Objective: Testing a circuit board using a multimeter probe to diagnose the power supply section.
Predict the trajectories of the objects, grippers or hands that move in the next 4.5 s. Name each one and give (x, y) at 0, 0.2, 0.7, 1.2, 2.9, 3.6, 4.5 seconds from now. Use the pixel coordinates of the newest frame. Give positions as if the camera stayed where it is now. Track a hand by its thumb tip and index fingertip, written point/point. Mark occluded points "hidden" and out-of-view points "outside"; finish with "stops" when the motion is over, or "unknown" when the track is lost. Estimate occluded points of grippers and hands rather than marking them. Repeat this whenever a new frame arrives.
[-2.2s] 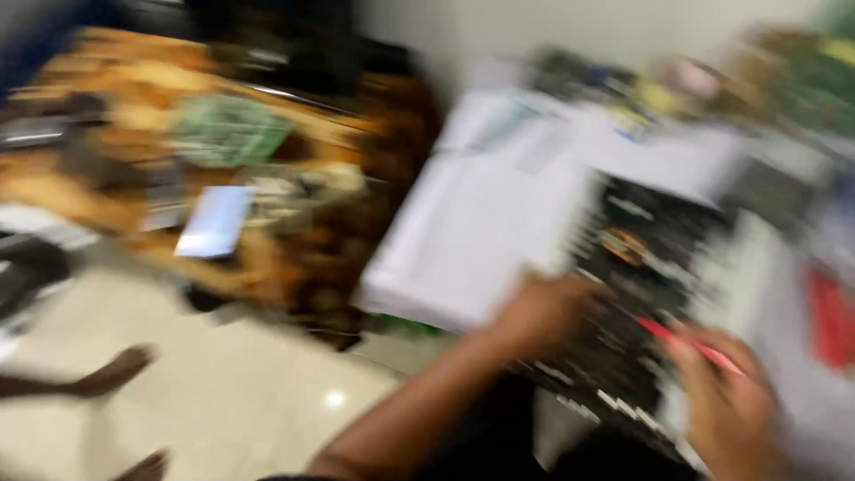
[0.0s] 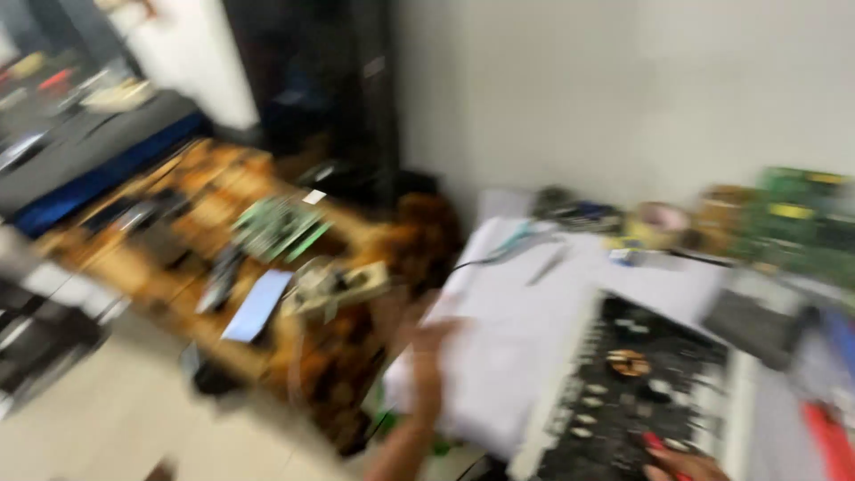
red multimeter probe: (664, 454) (651, 463) (661, 471) (663, 473) (690, 437) (690, 469) (680, 463)
black multimeter probe: hidden (624, 449) (624, 449) (624, 449) (609, 397) (595, 417) (603, 424)
left hand: (429, 342)/(450, 325) (263, 294)/(247, 270) (287, 284)/(223, 321) (238, 298)/(164, 338) (617, 413)/(631, 403) (618, 421)/(631, 403) (621, 427)/(627, 415)
right hand: (609, 468)/(607, 450) (635, 466)/(626, 443) (643, 470)/(632, 449) (642, 472)/(634, 455) (675, 440)/(664, 416) (678, 466)/(676, 456) (675, 461)/(668, 444)

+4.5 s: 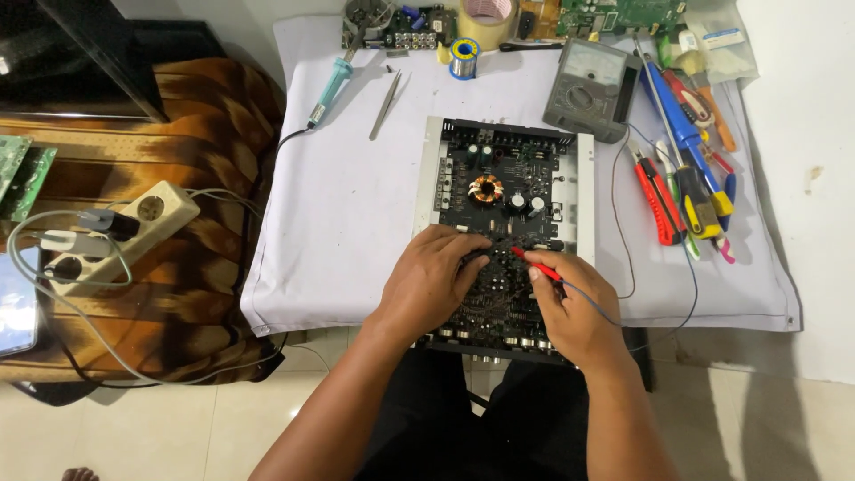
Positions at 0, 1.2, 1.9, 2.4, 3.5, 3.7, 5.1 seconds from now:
black multimeter probe: (473, 255) (477, 257) (482, 264) (493, 254) (491, 254) (491, 255) hidden
left hand: (483, 258)/(487, 244) (489, 258)/(492, 245) (496, 265)/(502, 251) (500, 258)/(503, 247) (498, 256)/(502, 244) (498, 257)/(502, 243) (504, 262)/(509, 255)

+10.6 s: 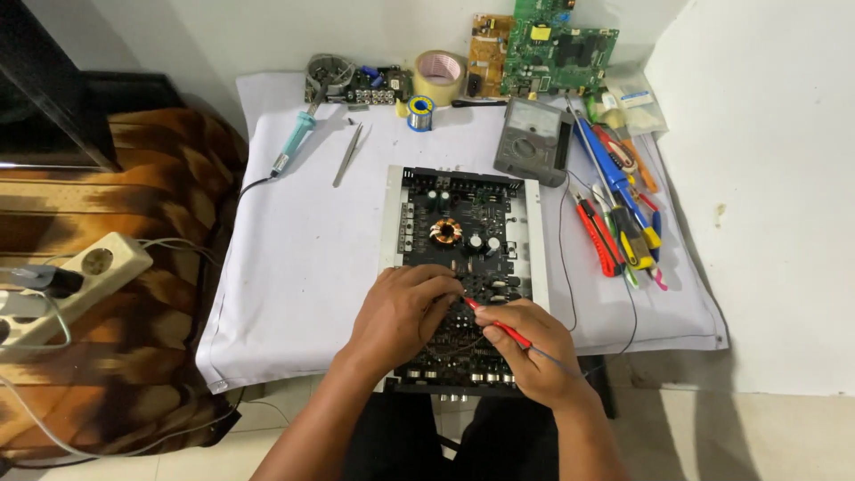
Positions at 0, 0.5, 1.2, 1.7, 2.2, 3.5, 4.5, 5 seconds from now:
red multimeter probe: (498, 323) (507, 317) (509, 296) (506, 293) (504, 299) (498, 300) (500, 291) (495, 298)
left hand: (449, 296)/(461, 289) (450, 283)/(454, 270) (445, 279)/(448, 266) (453, 281)/(458, 268) (446, 282)/(449, 272) (450, 282)/(453, 271) (447, 276)/(453, 265) (450, 280)/(453, 273)
right hand: (489, 330)/(477, 314) (493, 320)/(486, 301) (505, 302)/(497, 287) (504, 297)/(498, 280) (498, 300)/(493, 288) (495, 304)/(487, 291) (500, 294)/(493, 279) (495, 301)/(487, 290)

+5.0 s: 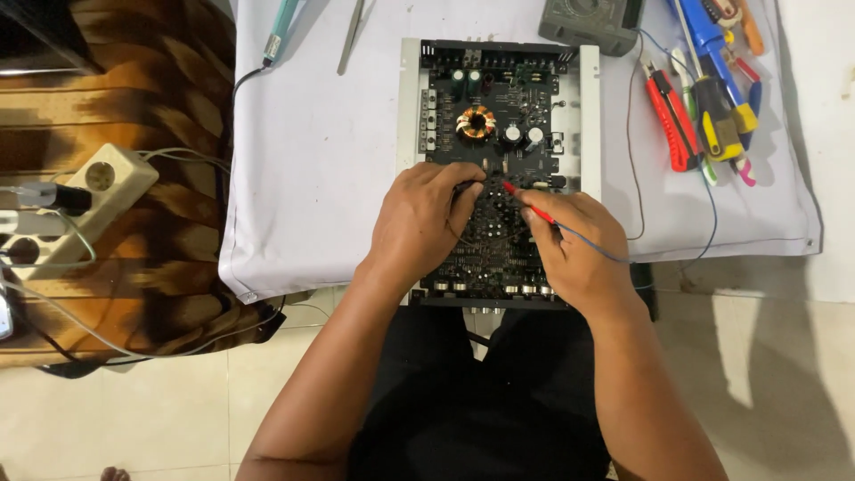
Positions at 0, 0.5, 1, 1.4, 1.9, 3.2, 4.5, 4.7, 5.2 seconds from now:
red multimeter probe: (530, 204) (530, 203) (531, 205) (531, 205) (536, 205) (548, 203) (553, 199) (556, 199) (562, 195)
right hand: (531, 207)/(522, 195) (533, 208)/(521, 196) (532, 207)/(523, 193) (531, 209)/(521, 196) (535, 207)/(525, 192) (539, 204)/(536, 193) (548, 199)/(542, 190) (552, 197)/(544, 189) (551, 192)/(541, 179)

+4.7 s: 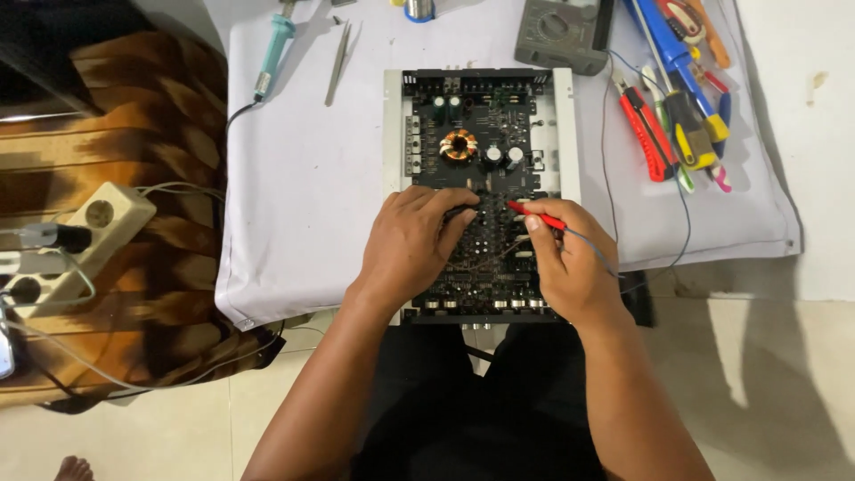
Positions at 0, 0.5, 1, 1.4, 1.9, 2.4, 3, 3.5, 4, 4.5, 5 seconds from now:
red multimeter probe: (538, 216) (544, 212) (533, 213) (530, 214) (531, 212) (533, 216) (542, 223) (536, 220) (528, 231) (530, 226) (521, 235)
black multimeter probe: (457, 211) (449, 206) (442, 201) (436, 197) (437, 200) (439, 200) (438, 202) (449, 212) (441, 212) stops
left hand: (468, 212)/(473, 197) (470, 213)/(476, 199) (455, 205)/(460, 187) (447, 197)/(449, 182) (449, 199)/(452, 184) (451, 200)/(454, 185) (451, 197)/(465, 182) (462, 214)/(467, 199) (456, 212)/(458, 201) (457, 218)/(460, 209) (455, 221)/(457, 215)
right hand: (534, 214)/(527, 207) (533, 210)/(523, 198) (529, 216)/(520, 202) (529, 215)/(522, 206) (529, 219)/(524, 208) (528, 219)/(527, 210) (539, 222)/(536, 218) (531, 221)/(526, 214) (523, 226)/(518, 219) (525, 223)/(520, 218) (518, 232)/(510, 228)

